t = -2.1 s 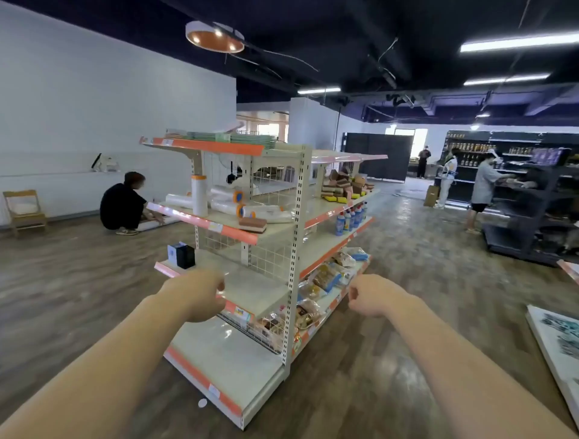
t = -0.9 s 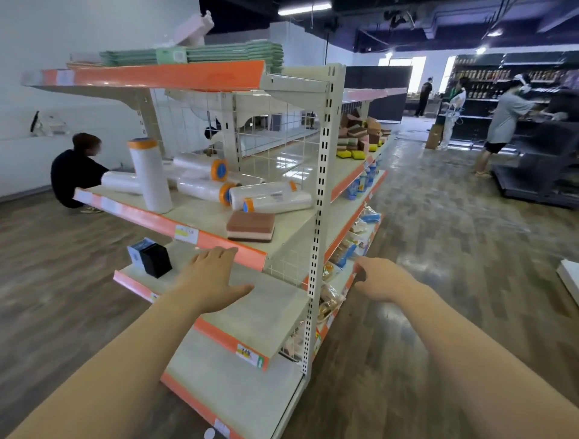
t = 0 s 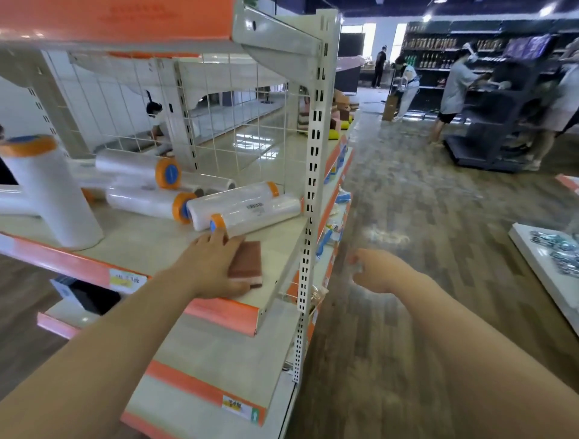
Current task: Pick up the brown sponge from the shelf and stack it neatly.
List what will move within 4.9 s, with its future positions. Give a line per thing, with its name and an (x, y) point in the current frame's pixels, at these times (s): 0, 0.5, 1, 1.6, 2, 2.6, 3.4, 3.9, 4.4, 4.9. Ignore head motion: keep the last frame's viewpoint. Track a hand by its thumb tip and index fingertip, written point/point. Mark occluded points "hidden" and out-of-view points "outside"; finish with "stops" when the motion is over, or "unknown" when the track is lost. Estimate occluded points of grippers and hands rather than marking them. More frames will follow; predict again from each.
brown sponge: (239, 262) (258, 257) (333, 247) (408, 224) (414, 208) (392, 171) (386, 146) (374, 135) (351, 121) (343, 122)
left hand: (254, 283)/(244, 231) (272, 278)/(261, 237) (345, 271)/(336, 230) (422, 237)/(404, 210) (429, 219)/(411, 198) (404, 176)/(389, 167) (395, 149)/(381, 143) (384, 136)/(370, 129) (360, 122)/(346, 118) (354, 121)/(338, 120)
right hand: (355, 276)/(349, 259) (337, 276)/(341, 265) (400, 280)/(399, 268) (488, 244)/(480, 237) (486, 229)/(480, 224) (452, 178)/(448, 178) (431, 145)/(427, 146) (408, 134)/(404, 136) (377, 119)/(374, 120) (361, 118)/(357, 116)

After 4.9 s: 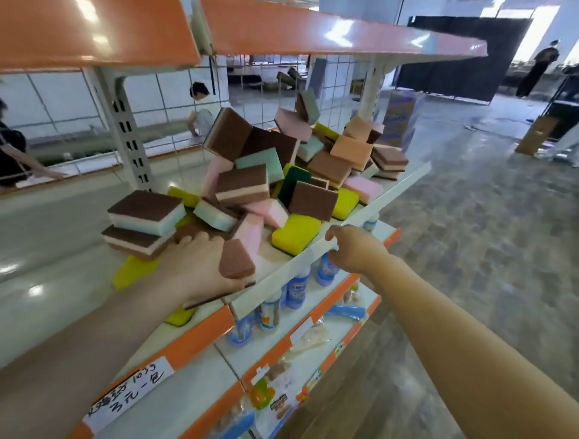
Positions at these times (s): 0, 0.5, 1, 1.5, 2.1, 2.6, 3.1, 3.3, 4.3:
brown sponge: (230, 265) (281, 243) (291, 207) (288, 211) (284, 231) (253, 274) (130, 432) outside outside
orange sponge with dark brown pad: (313, 201) (313, 201) (313, 201) (313, 202) (320, 197) (311, 214) (237, 287) (176, 336) outside
left hand: (256, 282)/(222, 248) (309, 250)/(268, 231) (322, 210)/(272, 187) (317, 213)/(271, 188) (310, 232)/(268, 208) (286, 271)/(232, 254) (187, 418)/(101, 392) outside outside
right hand: (329, 248)/(327, 233) (345, 208)/(341, 189) (328, 191)/(323, 172) (326, 206)/(323, 187) (332, 201)/(328, 182) (323, 223)/(322, 199) (254, 300)/(252, 261) (198, 345)/(202, 307) outside

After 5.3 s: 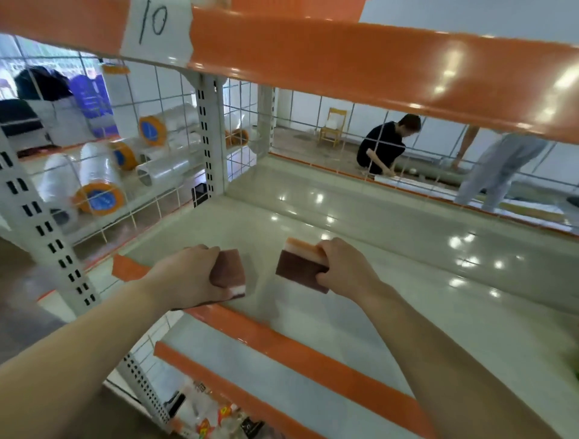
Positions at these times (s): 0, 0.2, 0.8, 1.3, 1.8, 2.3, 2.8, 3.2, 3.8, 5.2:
brown sponge: (223, 275) (200, 256) (197, 247) (205, 254) (202, 245) (207, 228) (218, 209) (222, 201) (224, 198) (233, 214)
orange sponge with dark brown pad: (303, 264) (293, 261) (290, 272) (286, 281) (281, 273) (281, 259) (289, 245) (293, 238) (294, 236) (282, 224)
left hand: (239, 287)/(222, 261) (220, 274)/(209, 253) (227, 271)/(214, 250) (225, 271)/(237, 239) (218, 260)/(230, 236) (228, 252)/(237, 221) (237, 237)/(243, 209) (242, 231)/(247, 201) (244, 229)/(249, 200) (357, 325)/(372, 309)
right hand: (320, 273)/(317, 253) (300, 265)/(297, 242) (279, 279)/(283, 251) (279, 288)/(278, 268) (275, 277)/(272, 259) (278, 258)/(270, 239) (273, 246)/(275, 226) (273, 238)/(277, 221) (273, 238)/(277, 219) (421, 363)/(418, 330)

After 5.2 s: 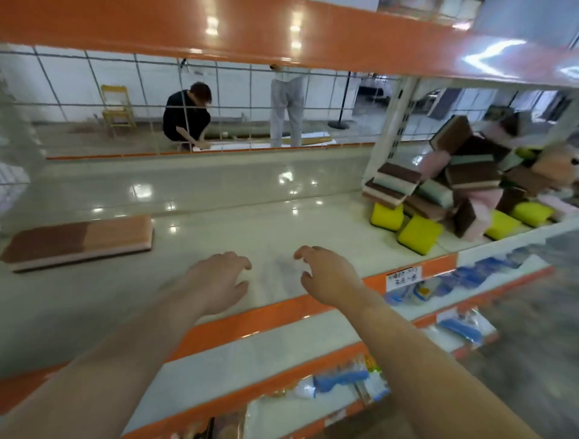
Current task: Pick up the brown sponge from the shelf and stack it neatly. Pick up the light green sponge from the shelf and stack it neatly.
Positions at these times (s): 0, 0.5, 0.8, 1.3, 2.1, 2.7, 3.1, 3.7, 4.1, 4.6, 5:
brown sponge with dark brown pad: (472, 176) (472, 176) (472, 176) (472, 176) (472, 176) (472, 176) (471, 176) (462, 170) (458, 170) (455, 175) (451, 173)
left hand: (251, 273)/(255, 255) (366, 279)/(362, 262) (399, 273)/(396, 255) (439, 235)/(433, 222) (477, 195)/(469, 183) (461, 189)/(448, 174) (449, 192)/(436, 177) (428, 190)/(411, 163) (420, 190)/(403, 164) (410, 184)/(398, 165) (409, 183)/(396, 162)
right hand: (304, 268)/(292, 248) (425, 277)/(410, 262) (463, 276)/(447, 261) (495, 254)/(482, 238) (516, 209)/(513, 196) (497, 185)/(503, 159) (481, 184)/(482, 157) (471, 176)/(471, 148) (466, 178)/(470, 148) (462, 181)/(464, 160) (461, 183)/(461, 161)

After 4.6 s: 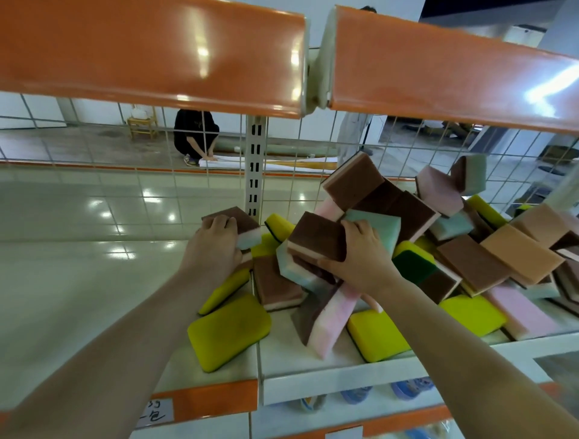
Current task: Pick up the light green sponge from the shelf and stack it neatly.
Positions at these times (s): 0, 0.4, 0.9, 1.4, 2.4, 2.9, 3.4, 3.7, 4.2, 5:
light green sponge with dark brown pad: (234, 227) (210, 224) (99, 270) outside outside outside outside outside outside outside
brown sponge with dark brown pad: (318, 240) (300, 238) (193, 270) (20, 318) outside outside outside outside outside outside
left hand: (239, 246)/(232, 215) (211, 248)/(202, 212) (93, 292)/(77, 258) outside outside outside outside outside outside outside
right hand: (315, 254)/(336, 220) (297, 258)/(319, 222) (186, 291)/(215, 237) outside/(57, 274) outside outside outside outside outside outside

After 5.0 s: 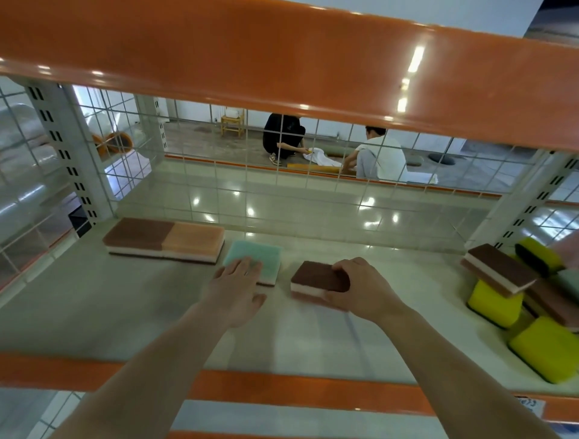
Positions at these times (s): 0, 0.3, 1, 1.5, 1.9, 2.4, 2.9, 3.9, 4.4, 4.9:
light green sponge with dark brown pad: (253, 261) (255, 255) (244, 252) stops
brown sponge with dark brown pad: (319, 282) (314, 279) (252, 268) (203, 288) (146, 276) (137, 251) (139, 231) (125, 215) (129, 217) (125, 219)
left hand: (268, 287)/(263, 251) (283, 290)/(280, 241) (233, 278)/(219, 243) (185, 266)/(169, 259) (126, 250)/(115, 243) (76, 251)/(73, 242) (85, 252)/(90, 228) (93, 229)/(101, 195) (96, 233)/(107, 200) (90, 231)/(103, 197)
right hand: (320, 291)/(329, 266) (314, 284)/(322, 263) (277, 288)/(273, 229) (221, 314)/(222, 249) (155, 313)/(167, 253) (148, 282)/(167, 230) (150, 251)/(165, 219) (139, 228)/(145, 215) stops

